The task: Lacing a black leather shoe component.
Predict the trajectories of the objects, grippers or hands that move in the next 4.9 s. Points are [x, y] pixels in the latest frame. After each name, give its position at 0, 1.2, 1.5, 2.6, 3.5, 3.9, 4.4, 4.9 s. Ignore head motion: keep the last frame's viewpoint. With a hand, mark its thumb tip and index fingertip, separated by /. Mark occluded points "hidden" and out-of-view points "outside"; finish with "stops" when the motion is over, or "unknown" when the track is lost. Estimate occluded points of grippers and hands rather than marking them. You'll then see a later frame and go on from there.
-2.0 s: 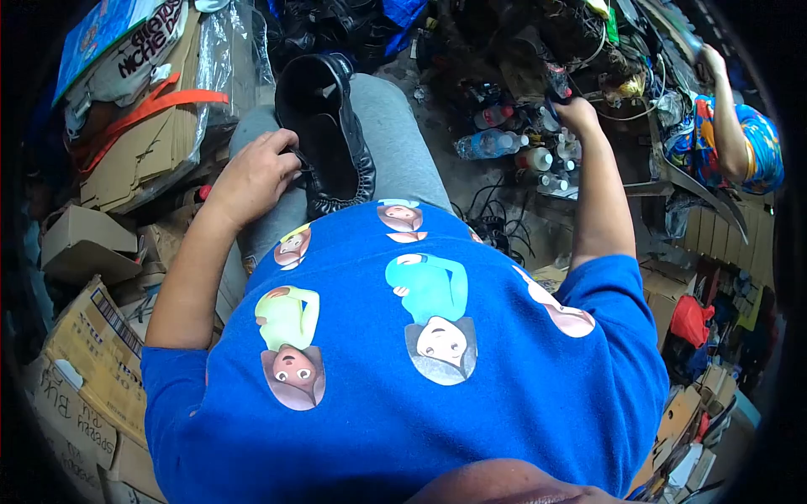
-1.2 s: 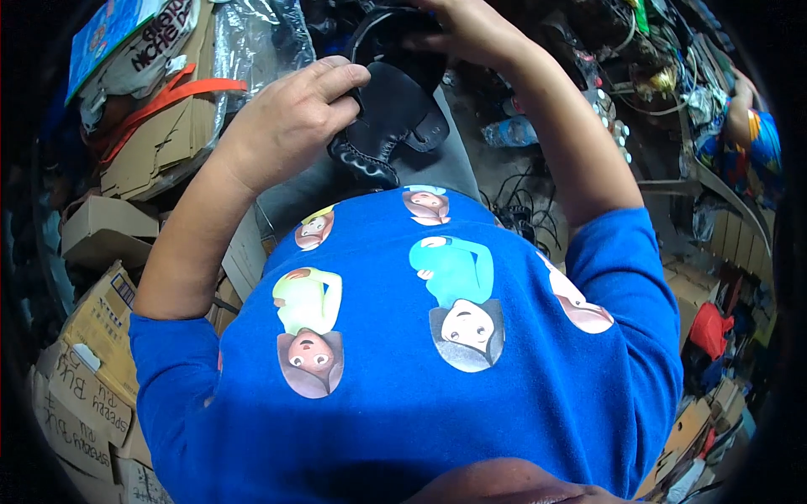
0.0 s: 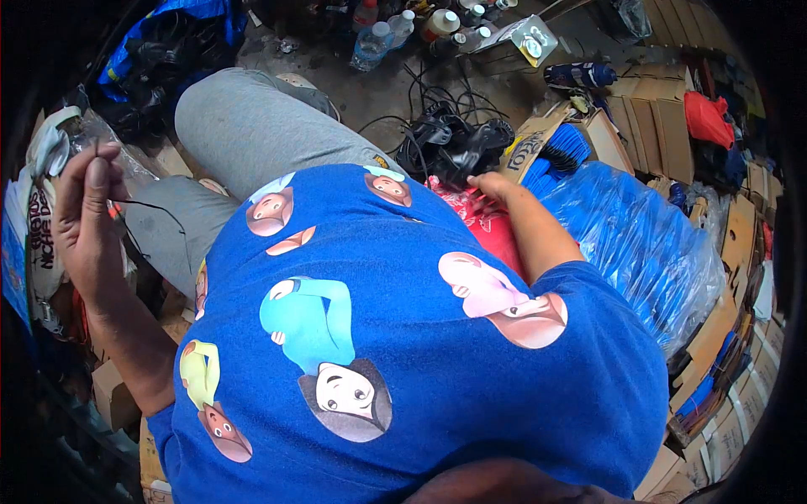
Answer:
short black thread with needles: [141, 204] [407, 34] [362, 47] [199, 65] [172, 72] [183, 102] [177, 99] hidden
left hand: [96, 169]/[104, 145] outside/[419, 23] [343, 54]/[342, 57] [146, 76]/[139, 84] [155, 83]/[157, 62] [157, 105]/[150, 93] [159, 111]/[151, 98] [124, 125]/[117, 99]
right hand: [466, 178]/[469, 189] [457, 26]/outside [379, 30]/[356, 28] [219, 38]/[216, 48] [166, 64]/[168, 65] [177, 87]/[187, 84] [175, 89]/[181, 86] outside

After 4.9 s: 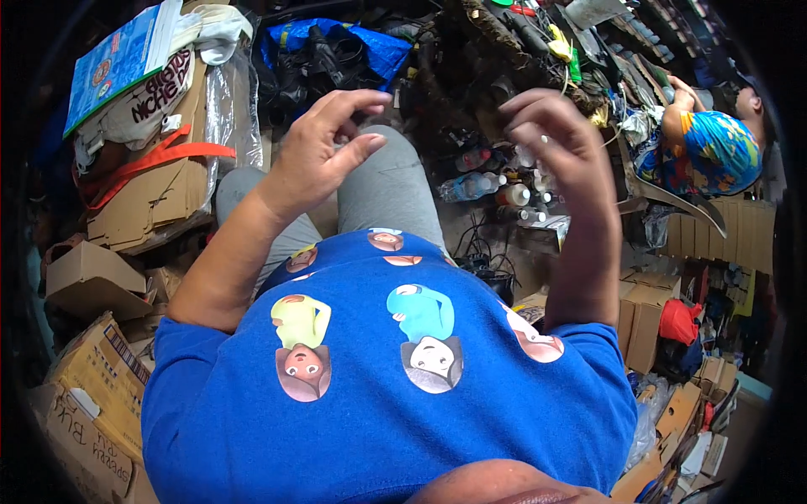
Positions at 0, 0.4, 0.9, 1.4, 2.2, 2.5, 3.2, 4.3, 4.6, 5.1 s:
black leather shoe upper with eyelets: hidden hidden hidden hidden [327, 64] [329, 58] [310, 118] [342, 152] [366, 142] [385, 117]
long black lacing thread: hidden hidden hidden hidden hidden hidden [345, 57] [380, 72] [428, 78] [446, 77]
left hand: [380, 142]/[388, 120] [354, 171]/[356, 163] [348, 182]/[350, 174] [276, 135]/[281, 123] [352, 109]/[338, 100] [352, 76]/[337, 85] [271, 118]/[298, 120] [291, 134]/[338, 135] [308, 110]/[343, 120] [350, 100]/[362, 108]
right hand: [521, 127]/[520, 125] outside [577, 65]/[574, 60] [576, 112]/[572, 114] [414, 171]/[414, 151] [418, 163]/[417, 148] [411, 104]/[430, 73] [391, 100]/[390, 92] [474, 82]/[469, 79] [493, 99]/[483, 94]

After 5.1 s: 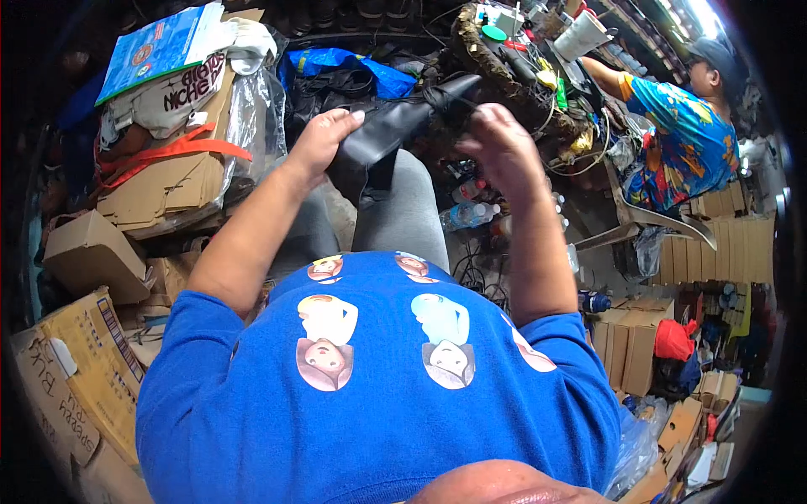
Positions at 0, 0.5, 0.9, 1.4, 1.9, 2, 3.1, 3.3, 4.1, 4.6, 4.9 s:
black leather shoe upper with eyelets: [388, 130] [340, 125] [375, 192] [386, 188] [388, 185] [382, 187] [364, 191] [355, 196] [347, 210] [342, 201] [342, 201]
long black lacing thread: [441, 100] [464, 148] [443, 154] [392, 171] [401, 167] [396, 167] hidden hidden [371, 204] [377, 266] [368, 336]
left hand: [359, 116]/[368, 125] [322, 137]/[310, 130] [368, 248]/[365, 233] [358, 188]/[366, 183] [373, 168]/[380, 159] [367, 162]/[376, 148] [367, 246]/[355, 198] [360, 231]/[344, 195] [360, 204]/[363, 196] [352, 309]/[365, 294] [265, 397]/[302, 383]
right hand: [480, 117]/[472, 115] [681, 215]/[682, 217] [643, 274]/[639, 288] [436, 194]/[449, 164] [413, 186]/[412, 178] [412, 181]/[410, 181] [377, 185]/[395, 187] [367, 186]/[383, 184] [380, 208]/[386, 205] [382, 243]/[376, 229] [363, 218]/[359, 205]

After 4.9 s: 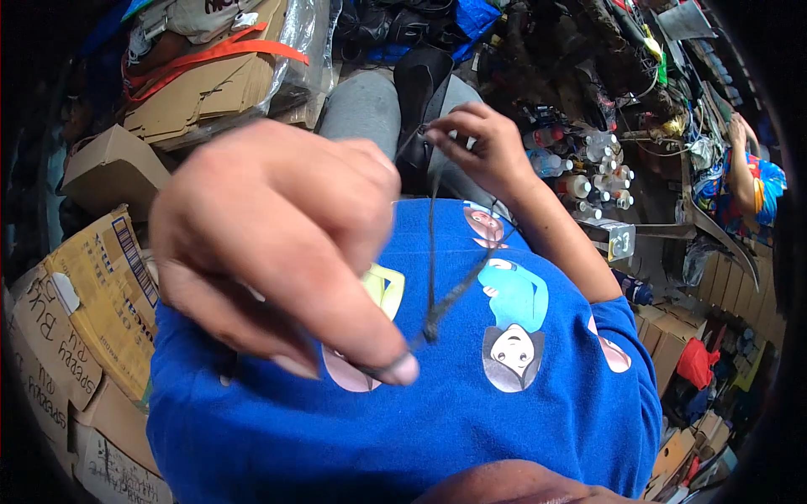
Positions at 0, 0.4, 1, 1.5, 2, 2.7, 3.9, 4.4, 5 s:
black leather shoe upper with eyelets: [421, 107] [421, 107] [421, 107] [421, 107] [421, 107] [415, 121] stops
long black lacing thread: [432, 290] [395, 110] [410, 131] [429, 130] [443, 135] [453, 138] [423, 118] stops
left hand: [292, 380]/[351, 371] [41, 235]/[63, 210] [276, 114]/[269, 94] [372, 144]/[370, 143] [370, 147]/[369, 136] [424, 97]/[429, 80] [423, 94]/[448, 100] [423, 103]/[438, 103] [417, 107]/[436, 111]
right hand: [439, 143]/[436, 127] [732, 133]/[712, 102] [564, 170]/[561, 154] [493, 148]/[491, 141] [510, 148]/[509, 145] [517, 115]/[516, 108] [464, 127]/[452, 116] [460, 133]/[449, 123] [457, 123]/[452, 119]

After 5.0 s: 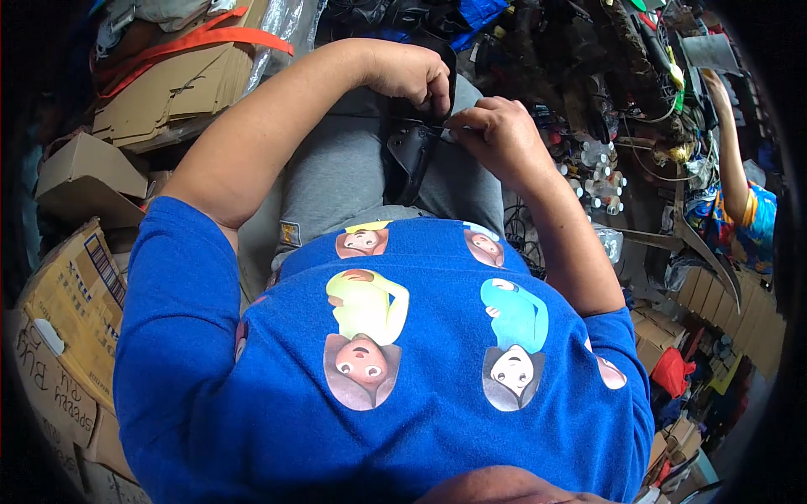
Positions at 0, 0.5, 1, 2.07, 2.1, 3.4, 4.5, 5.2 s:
long black lacing thread: [420, 125] [416, 121] [422, 122] [417, 137] [417, 136] [398, 123] [421, 137] [412, 130]
left hand: [419, 109]/[439, 115] [414, 109]/[436, 114] [418, 110]/[438, 116] [390, 148]/[389, 143] [390, 148]/[389, 143] [341, 132]/[358, 122] [389, 138]/[406, 134] [380, 155]/[393, 140]
right hand: [463, 132]/[457, 126] [458, 141]/[449, 126] [462, 132]/[452, 125] [451, 141]/[433, 129] [451, 141]/[433, 129] [458, 162]/[440, 143] [467, 154]/[442, 139] [461, 162]/[441, 144]

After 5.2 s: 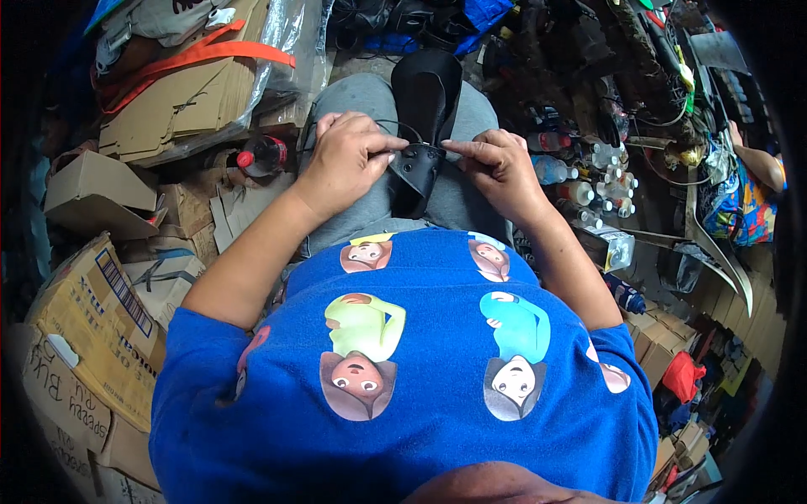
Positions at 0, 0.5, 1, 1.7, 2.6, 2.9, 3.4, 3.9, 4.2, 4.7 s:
long black lacing thread: [416, 136] [425, 141] [406, 141] [423, 142] [429, 144] [432, 145] [429, 143] [448, 148] [464, 145] [431, 133]
left hand: [385, 162]/[398, 147] [398, 135]/[407, 118] [366, 128]/[365, 118] [386, 147]/[398, 133] [412, 145]/[420, 137] [404, 144]/[421, 139] [414, 142]/[411, 138] [395, 137]/[398, 135] [402, 135]/[412, 133] [402, 134]/[406, 133]
right hand: [466, 168]/[446, 149] [460, 160]/[448, 139] [461, 162]/[445, 138] [461, 166]/[447, 138] [448, 156]/[448, 145] [448, 155]/[452, 148] [443, 153]/[450, 148] [476, 155]/[482, 148] [507, 129]/[512, 125] [456, 146]/[458, 141]

